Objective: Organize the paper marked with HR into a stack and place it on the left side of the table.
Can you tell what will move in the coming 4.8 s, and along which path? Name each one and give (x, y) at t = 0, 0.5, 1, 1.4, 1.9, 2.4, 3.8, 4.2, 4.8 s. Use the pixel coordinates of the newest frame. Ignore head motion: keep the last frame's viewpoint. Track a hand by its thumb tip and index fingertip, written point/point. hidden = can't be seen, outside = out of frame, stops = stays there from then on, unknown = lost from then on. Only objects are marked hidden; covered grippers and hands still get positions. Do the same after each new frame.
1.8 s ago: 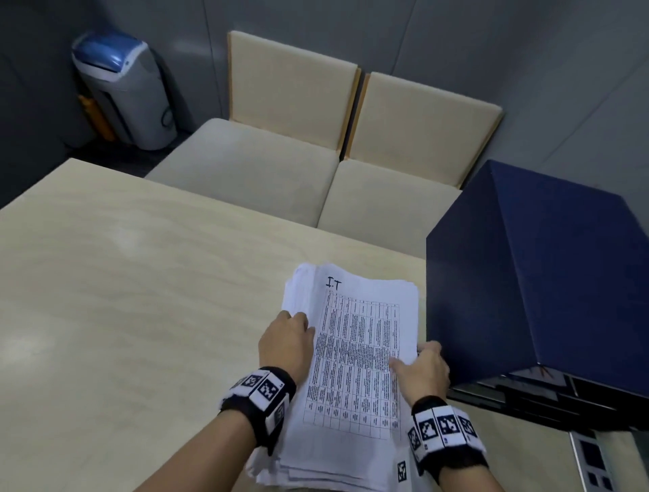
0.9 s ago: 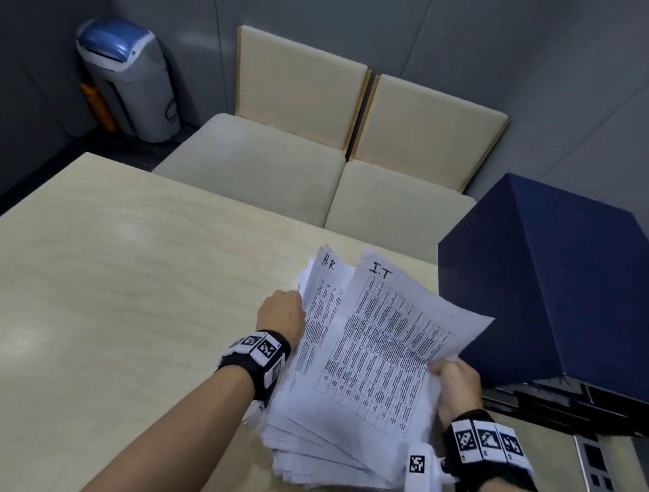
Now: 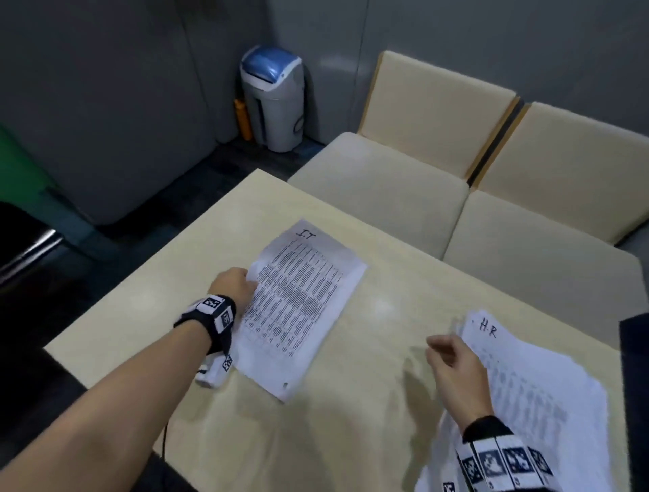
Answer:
single sheet marked IT: (292, 302) (278, 250) (270, 217) (264, 216) stops
stack of papers marked HR: (527, 411) (527, 411) (527, 411) (527, 411) (510, 442) (560, 450) (547, 469) (536, 460) (540, 476)
left hand: (256, 281)/(248, 284) (270, 269)/(262, 231) (267, 229)/(260, 196) (394, 321)/(391, 318) (460, 395)/(449, 395) (452, 377)/(438, 386) (460, 387)/(463, 374) (461, 377)/(437, 384) (454, 400)/(485, 402)

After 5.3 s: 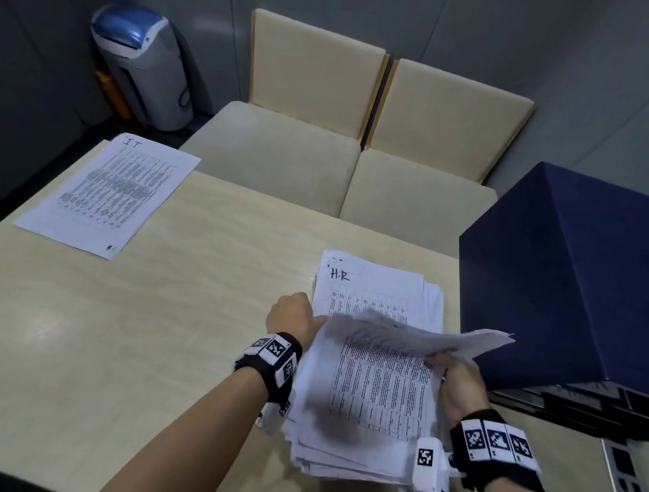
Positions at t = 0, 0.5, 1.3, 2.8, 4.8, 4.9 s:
left hand: (326, 314)/(307, 315) (321, 320)/(312, 318) (330, 308)/(316, 319) (294, 299)/(299, 305) (316, 307)/(303, 312) (324, 304)/(308, 306)
right hand: (428, 361)/(426, 350) (430, 364)/(429, 354) (426, 353)/(427, 340) (440, 347)/(430, 341) unknown

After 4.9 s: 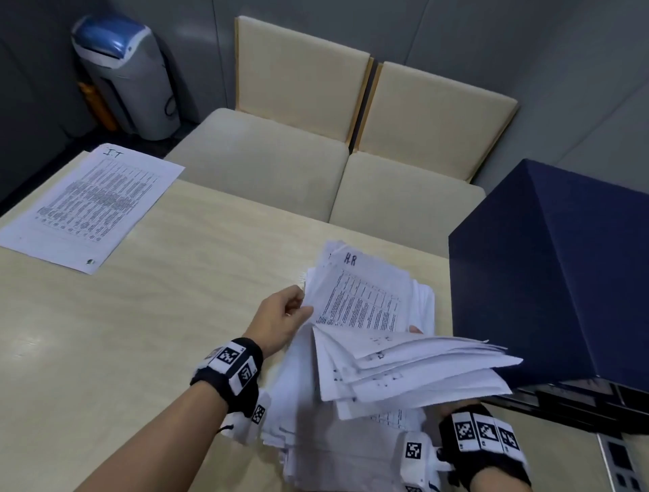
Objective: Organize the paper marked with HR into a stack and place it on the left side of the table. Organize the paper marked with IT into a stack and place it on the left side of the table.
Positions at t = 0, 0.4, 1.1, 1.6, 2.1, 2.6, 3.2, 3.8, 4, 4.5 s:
stack of papers marked HR: (377, 372) (372, 359) (362, 363) (383, 383) (377, 313) (375, 262) (22, 327) outside outside outside
left hand: (312, 310)/(296, 314) (317, 321)/(318, 304) (307, 306)/(316, 311) (316, 320)/(304, 320) (338, 300)/(328, 286) (302, 303)/(302, 297) outside outside outside (298, 326)/(294, 332)

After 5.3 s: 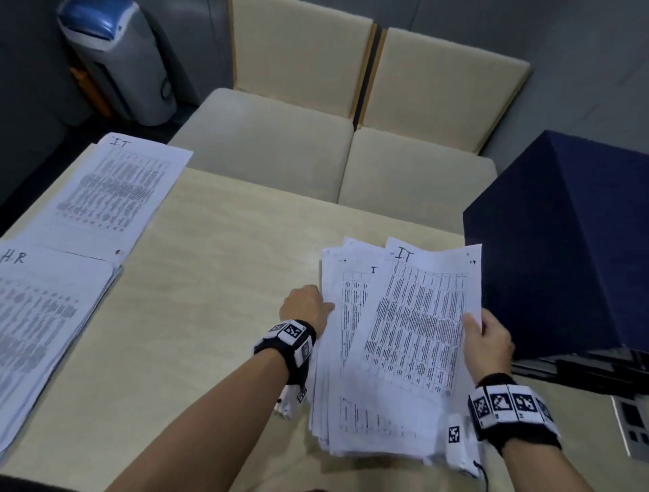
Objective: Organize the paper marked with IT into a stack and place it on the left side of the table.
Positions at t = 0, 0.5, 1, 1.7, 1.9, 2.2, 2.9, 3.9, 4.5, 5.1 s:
stack of papers marked IT: (410, 333) (410, 372) (410, 359) (414, 349) (417, 348) (407, 348) (409, 359) (407, 354) (402, 352) (402, 355)
left hand: (331, 302)/(316, 304) (349, 322)/(335, 318) (352, 305)/(345, 313) (352, 322)/(358, 320) (357, 330)/(354, 320) (331, 308)/(333, 299) (337, 323)/(358, 318) (344, 317)/(363, 317) (344, 310)/(344, 312) (327, 303)/(331, 294)
right hand: (468, 317)/(459, 317) (472, 366)/(466, 354) (463, 347)/(455, 328) (454, 346)/(452, 335) (450, 342)/(454, 338) (451, 346)/(448, 332) (455, 334)/(453, 322) (448, 333)/(452, 324) (450, 331)/(442, 322) (456, 329)/(457, 318)

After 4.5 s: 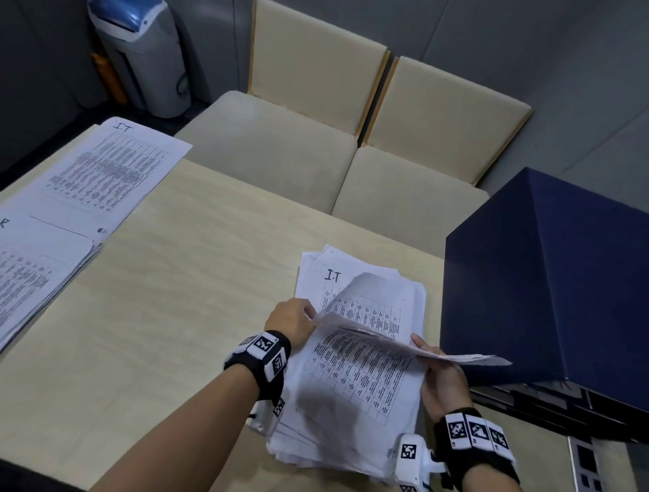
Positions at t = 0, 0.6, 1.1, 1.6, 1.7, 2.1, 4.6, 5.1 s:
stack of papers marked IT: (362, 363) (361, 367) (358, 366) (362, 352) (362, 348) (362, 347) (367, 372) (356, 370)
left hand: (313, 316)/(313, 318) (298, 306)/(304, 299) (324, 315)/(306, 317) (316, 292)/(311, 287) (324, 299)/(316, 287) (319, 292)/(323, 288) (316, 316)/(281, 295) (282, 280)/(275, 295)
right hand: (415, 350)/(409, 340) (419, 348)/(422, 337) (408, 351)/(405, 344) (413, 357)/(414, 339) (410, 353)/(412, 334) (407, 346)/(411, 329) unknown

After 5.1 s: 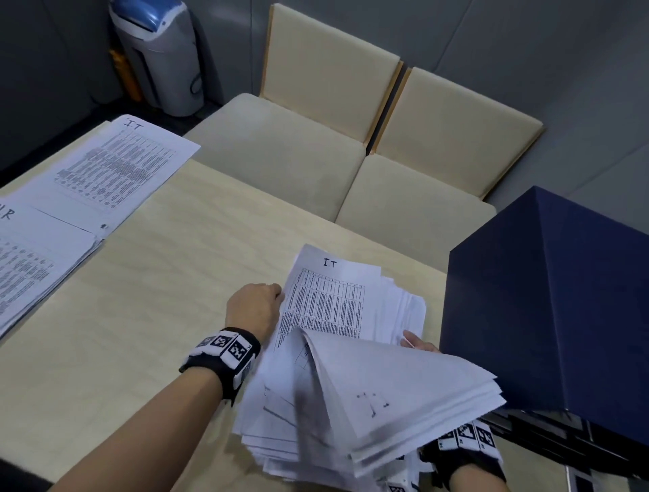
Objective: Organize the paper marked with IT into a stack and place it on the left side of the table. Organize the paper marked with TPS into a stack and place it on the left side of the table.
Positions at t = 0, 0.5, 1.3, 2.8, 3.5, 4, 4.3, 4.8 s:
stack of papers marked IT: (350, 383) (354, 353) (351, 362) (398, 271) (263, 221) (104, 153) (99, 167) (99, 167)
left hand: (280, 287)/(273, 302) (315, 302)/(291, 296) (298, 305)/(309, 292) (355, 269)/(339, 248) (181, 246)/(186, 235) (33, 160)/(39, 156) (36, 180)/(27, 157) (223, 272)/(228, 264)

